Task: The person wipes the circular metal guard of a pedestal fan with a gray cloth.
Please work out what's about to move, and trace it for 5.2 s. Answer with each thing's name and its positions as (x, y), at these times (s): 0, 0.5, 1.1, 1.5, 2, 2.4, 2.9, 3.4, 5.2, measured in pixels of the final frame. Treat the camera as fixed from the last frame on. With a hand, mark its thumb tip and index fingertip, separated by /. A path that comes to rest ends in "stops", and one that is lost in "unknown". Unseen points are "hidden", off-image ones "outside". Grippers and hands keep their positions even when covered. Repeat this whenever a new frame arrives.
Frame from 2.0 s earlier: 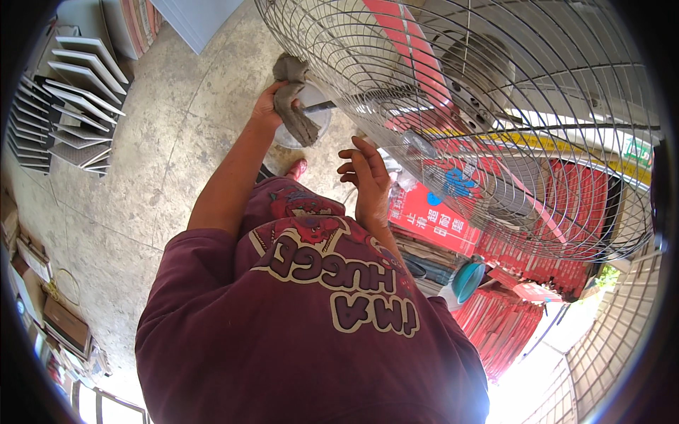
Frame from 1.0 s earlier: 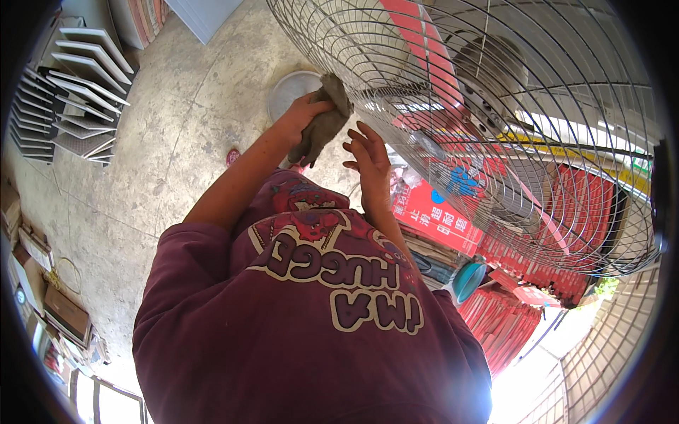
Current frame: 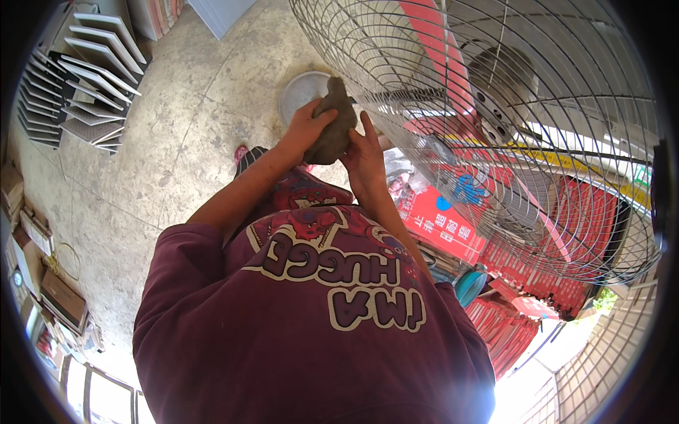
gray cloth: (334, 122) (352, 124) (366, 136) (370, 154) (386, 153) (397, 149) (403, 159) (395, 169) (398, 157)
left hand: (334, 113)/(335, 104) (358, 110)/(367, 111) (366, 123)/(374, 123) (373, 144)/(378, 143) (387, 150)/(387, 145) (393, 149)/(400, 138) (398, 160)/(405, 145) (396, 166)/(399, 154) (400, 153)/(401, 136)
right hand: (353, 130)/(355, 115) (363, 127)/(375, 105) (375, 152)/(386, 130) (380, 167)/(390, 147) (398, 169)/(407, 152) (406, 171)/(419, 153) (417, 180)/(425, 165) (421, 179)/(424, 164) (416, 177)/(419, 157)

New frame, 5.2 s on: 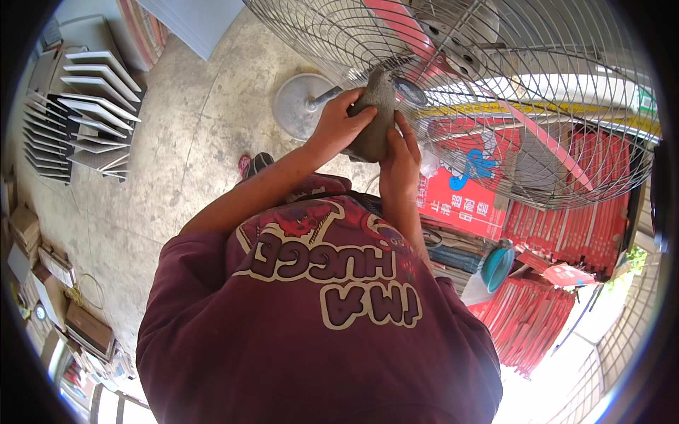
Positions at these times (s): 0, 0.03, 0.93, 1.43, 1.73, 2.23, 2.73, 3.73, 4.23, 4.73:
gray cloth: (373, 117) (376, 116) (399, 124) (373, 131) (380, 131) (378, 137) (390, 130) (400, 153) (403, 154) (405, 142)
left hand: (373, 111)/(372, 96) (375, 110)/(374, 95) (403, 111)/(403, 97) (376, 118)/(375, 109) (375, 132)/(373, 122) (378, 142)/(377, 127) (388, 154)/(389, 134) (394, 160)/(387, 148) (396, 160)/(394, 144) (398, 142)/(398, 128)
right hand: (395, 132)/(397, 114) (396, 131)/(398, 113) (419, 136)/(422, 116) (397, 139)/(398, 119) (403, 141)/(408, 120) (400, 148)/(400, 129) (407, 150)/(387, 140) (421, 150)/(402, 141) (418, 152)/(405, 142) (421, 136)/(409, 129)

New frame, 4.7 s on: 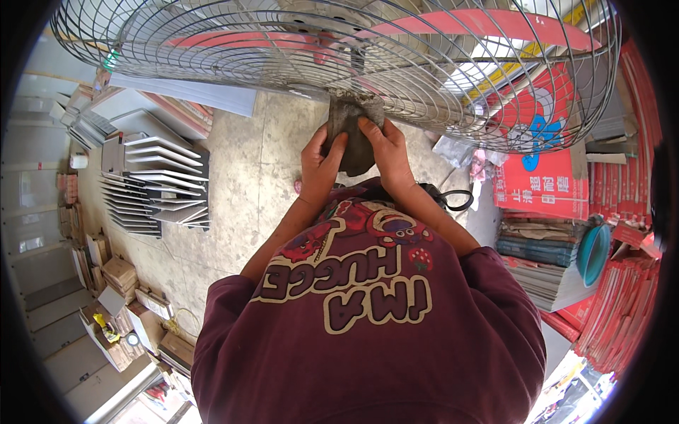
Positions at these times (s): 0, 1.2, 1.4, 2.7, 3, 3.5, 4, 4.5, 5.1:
gray cloth: (354, 134) (366, 148) (371, 138) (384, 150) (392, 142) (403, 147) (407, 146) (409, 153) (419, 151)
left hand: (344, 137)/(343, 123) (357, 142)/(358, 133) (359, 143)/(360, 131) (374, 156)/(376, 148) (379, 158)/(383, 148) (392, 157)/(395, 152) (394, 160)/(399, 152) (400, 164)/(399, 161) (405, 167)/(409, 158)
right hand: (365, 121)/(358, 119) (379, 129)/(368, 130) (383, 128)/(377, 124) (399, 136)/(390, 133) (408, 136)/(402, 129) (420, 135)/(411, 132) (422, 140)/(417, 135) (427, 143)/(416, 140) (432, 148)/(429, 140)

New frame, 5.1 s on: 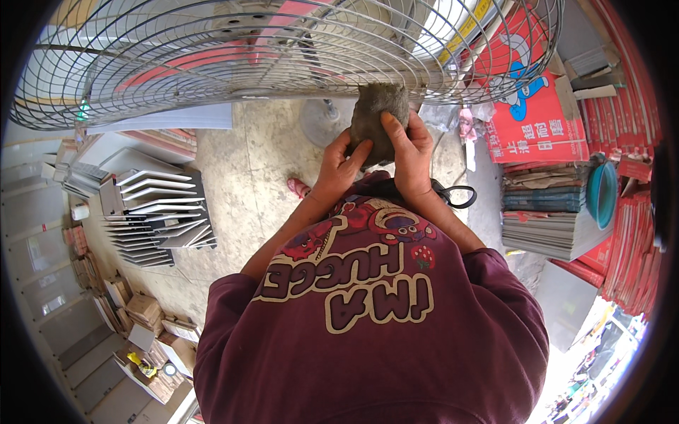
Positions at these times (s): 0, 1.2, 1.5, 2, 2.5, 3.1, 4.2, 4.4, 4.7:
gray cloth: (378, 123) (395, 131) (399, 134) (406, 130) (413, 131) (420, 137) (350, 164) (348, 175) (361, 167)
left hand: (369, 143)/(371, 133) (380, 148)/(382, 142) (385, 145)/(386, 136) (392, 139)/(392, 123) (403, 137)/(403, 124) (412, 143)/(412, 133) (340, 165)/(345, 159) (339, 175)/(344, 168) (350, 171)/(355, 166)
right hand: (388, 117)/(384, 110) (414, 117)/(406, 112) (416, 119)/(407, 115) (423, 118)/(413, 113) (435, 120)/(431, 113) (441, 124)/(434, 119) (367, 154)/(359, 149) (363, 166)/(358, 161) (375, 161)/(370, 155)

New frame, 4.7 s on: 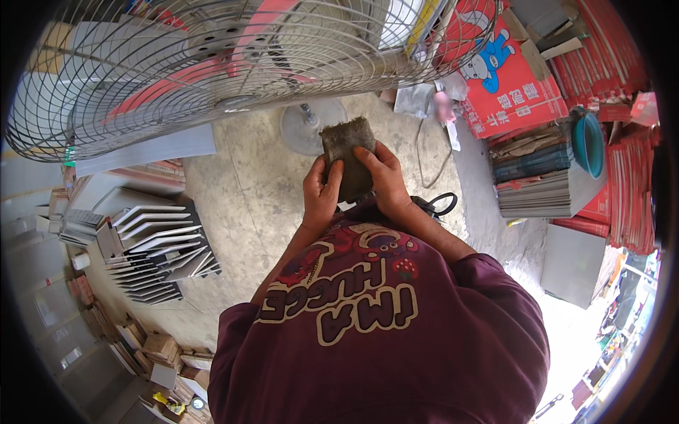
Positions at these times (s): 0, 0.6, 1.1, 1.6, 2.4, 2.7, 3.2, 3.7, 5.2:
gray cloth: (349, 157) (411, 124) (442, 87) (433, 107) (408, 95) (420, 91) (417, 106) (390, 133) (376, 132)
left hand: (340, 163)/(343, 158) (403, 138)/(400, 128) (436, 107)/(431, 94) (428, 106)/(424, 107) (399, 119)/(394, 106) (412, 99)/(407, 88) (410, 105)/(407, 98) (380, 133)/(381, 129) (370, 133)/(367, 125)
right hand: (361, 149)/(356, 144) (423, 127)/(421, 117) (457, 90)/(457, 83) (447, 91)/(439, 90) (430, 108)/(430, 91) (437, 84)/(433, 66) (430, 87)/(422, 81) (396, 115)/(392, 117) (385, 117)/(379, 119)

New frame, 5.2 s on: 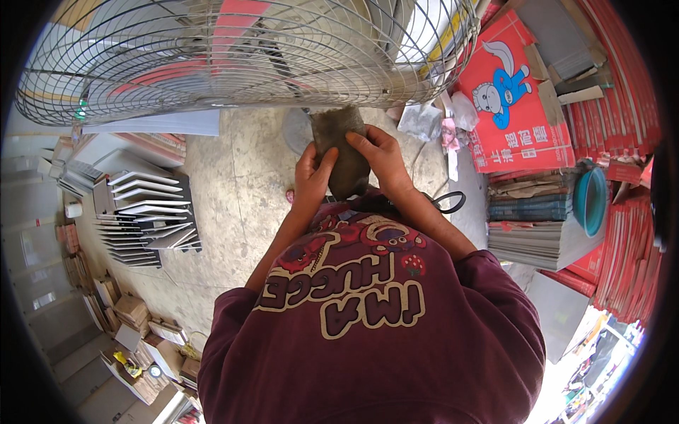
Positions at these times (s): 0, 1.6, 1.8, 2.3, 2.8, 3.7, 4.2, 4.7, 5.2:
gray cloth: (342, 149) (325, 150) (291, 131) (324, 139) (320, 149) (314, 141) (287, 151) (275, 134) (287, 149)
left hand: (334, 149)/(335, 140) (313, 147)/(316, 136) (283, 135)/(281, 118) (310, 125)/(316, 118) (309, 141)/(311, 131) (301, 126)/(307, 118) (275, 142)/(276, 130) (254, 118)/(261, 109) (271, 131)/(278, 124)
right hand: (351, 136)/(348, 136) (335, 151)/(337, 139) (316, 150)/(315, 121) (337, 139)/(338, 119) (334, 148)/(334, 132) (331, 147)/(330, 122) (327, 156)/(323, 135) (326, 164)/(322, 146) (326, 166)/(320, 151)

